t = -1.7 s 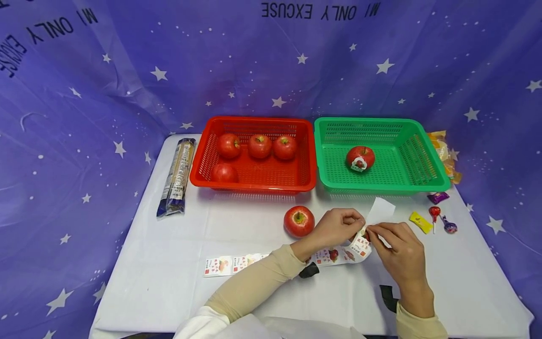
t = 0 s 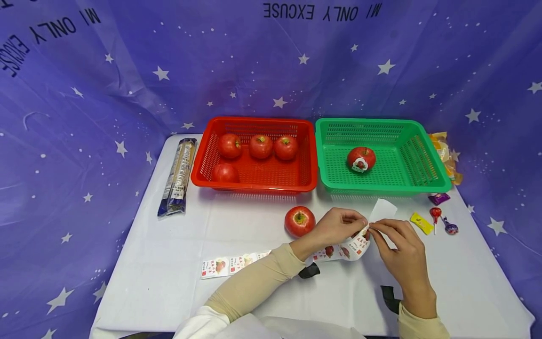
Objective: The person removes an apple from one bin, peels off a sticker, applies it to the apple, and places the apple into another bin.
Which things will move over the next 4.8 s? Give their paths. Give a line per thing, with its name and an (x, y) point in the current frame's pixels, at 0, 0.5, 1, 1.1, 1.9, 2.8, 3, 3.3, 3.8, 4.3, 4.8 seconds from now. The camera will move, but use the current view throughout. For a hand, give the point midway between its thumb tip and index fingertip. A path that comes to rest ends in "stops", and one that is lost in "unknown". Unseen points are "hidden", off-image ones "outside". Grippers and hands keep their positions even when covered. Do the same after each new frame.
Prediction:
white strip of fruit stickers: (320, 254) (320, 254) (322, 257) (323, 261) (316, 286) stops
white fruit sticker with red print: (360, 243) (364, 242) (368, 246) (369, 248) (360, 237) (337, 220) (328, 212) (323, 210) (324, 215) (323, 218) (313, 219)
left hand: (368, 225) (369, 226) (372, 232) (372, 232) (369, 233) (332, 219) (321, 212) (310, 212) (298, 224) (301, 217) (295, 202)
right hand: (371, 230) (376, 238) (376, 248) (375, 252) (377, 234) (343, 214) (337, 213) (333, 214) (332, 217) (331, 220) (322, 218)

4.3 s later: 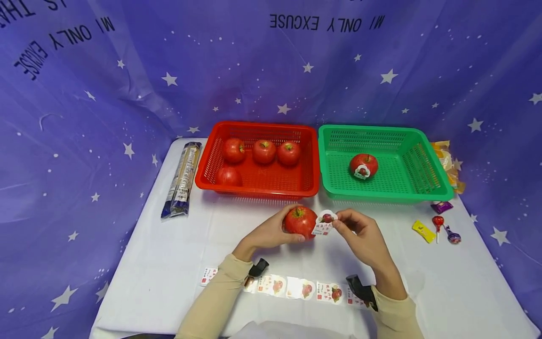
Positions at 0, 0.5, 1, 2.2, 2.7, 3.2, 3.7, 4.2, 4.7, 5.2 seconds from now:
red apple: (301, 222) (302, 213) (303, 213) (299, 213) (303, 210) (305, 209) (301, 210) (302, 210) (304, 208) (307, 209)
white fruit sticker with red print: (324, 222) (315, 223) (308, 215) (307, 213) (307, 212) (308, 211) (306, 210) (307, 210) (307, 209) (311, 208)
left hand: (303, 221) (298, 206) (298, 199) (297, 199) (301, 199) (305, 202) (304, 204) (304, 201) (304, 197) (308, 206)
right hand: (333, 224) (323, 222) (316, 219) (316, 214) (317, 214) (321, 208) (298, 209) (302, 204) (308, 202) (313, 203)

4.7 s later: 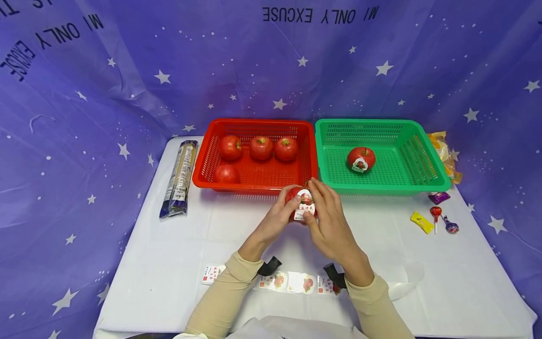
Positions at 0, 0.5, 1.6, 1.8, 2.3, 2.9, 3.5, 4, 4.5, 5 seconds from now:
red apple: (302, 203) (304, 204) (309, 208) (311, 208) (313, 206) (315, 206) (328, 196) (382, 145) (390, 147) (385, 155)
white fruit sticker with red print: (305, 204) (309, 203) (313, 213) (314, 213) (316, 210) (318, 211) (331, 201) (386, 150) (391, 151) (386, 159)
left hand: (302, 193) (306, 202) (310, 209) (311, 210) (312, 208) (314, 208) (319, 203) (311, 227) (300, 244) (294, 246)
right hand: (306, 198) (311, 198) (314, 204) (313, 204) (315, 204) (314, 205) (328, 193) (382, 142) (389, 145) (386, 154)

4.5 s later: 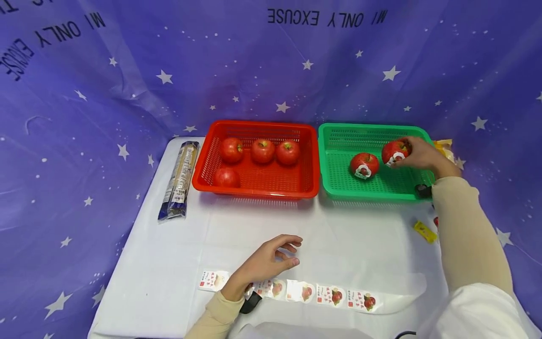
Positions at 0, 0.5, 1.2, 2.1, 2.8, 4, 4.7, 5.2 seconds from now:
red apple: (395, 153) (389, 161) stops
red apple: (226, 178) (226, 178) (226, 178) (226, 178) (226, 178) (226, 178) (224, 176) (224, 165)
white fruit sticker with red print: (396, 158) (390, 166) stops
left hand: (300, 252) (295, 255) (294, 254) (270, 234) (201, 178) unknown
right hand: (394, 152) (391, 160) (388, 161) (349, 164) (254, 169) (216, 170) (215, 176) (216, 162)

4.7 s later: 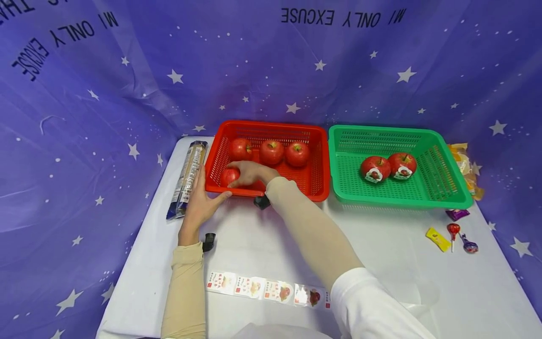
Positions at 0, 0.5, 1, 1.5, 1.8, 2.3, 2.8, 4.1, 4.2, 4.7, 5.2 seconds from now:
red apple: (233, 177) (234, 167) (272, 175) (321, 212) (318, 226) (319, 230) (309, 234) (304, 233) stops
white strip of fruit stickers: (322, 298) (322, 298) (322, 298) (322, 298) (322, 298) (322, 298) (322, 298) (322, 298) (326, 298) (315, 264) (313, 259)
right hand: (224, 176) (226, 163) (269, 171) (327, 207) (319, 225) (317, 232) (308, 235) (307, 235) (307, 234) (344, 229) (365, 246)

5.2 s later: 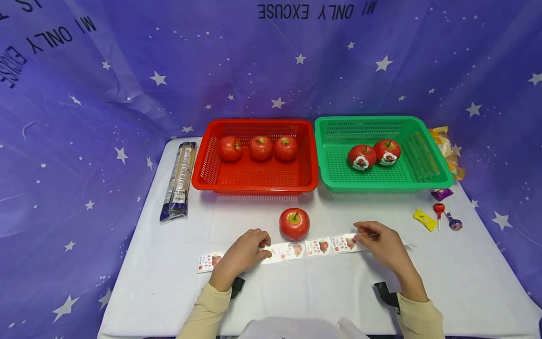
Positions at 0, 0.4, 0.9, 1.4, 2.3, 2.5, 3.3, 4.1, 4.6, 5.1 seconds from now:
white strip of fruit stickers: (305, 249) (302, 246) (302, 240) (286, 251) (315, 266) stops
left hand: (268, 252) (267, 251) (317, 264) (340, 241) (348, 232) stops

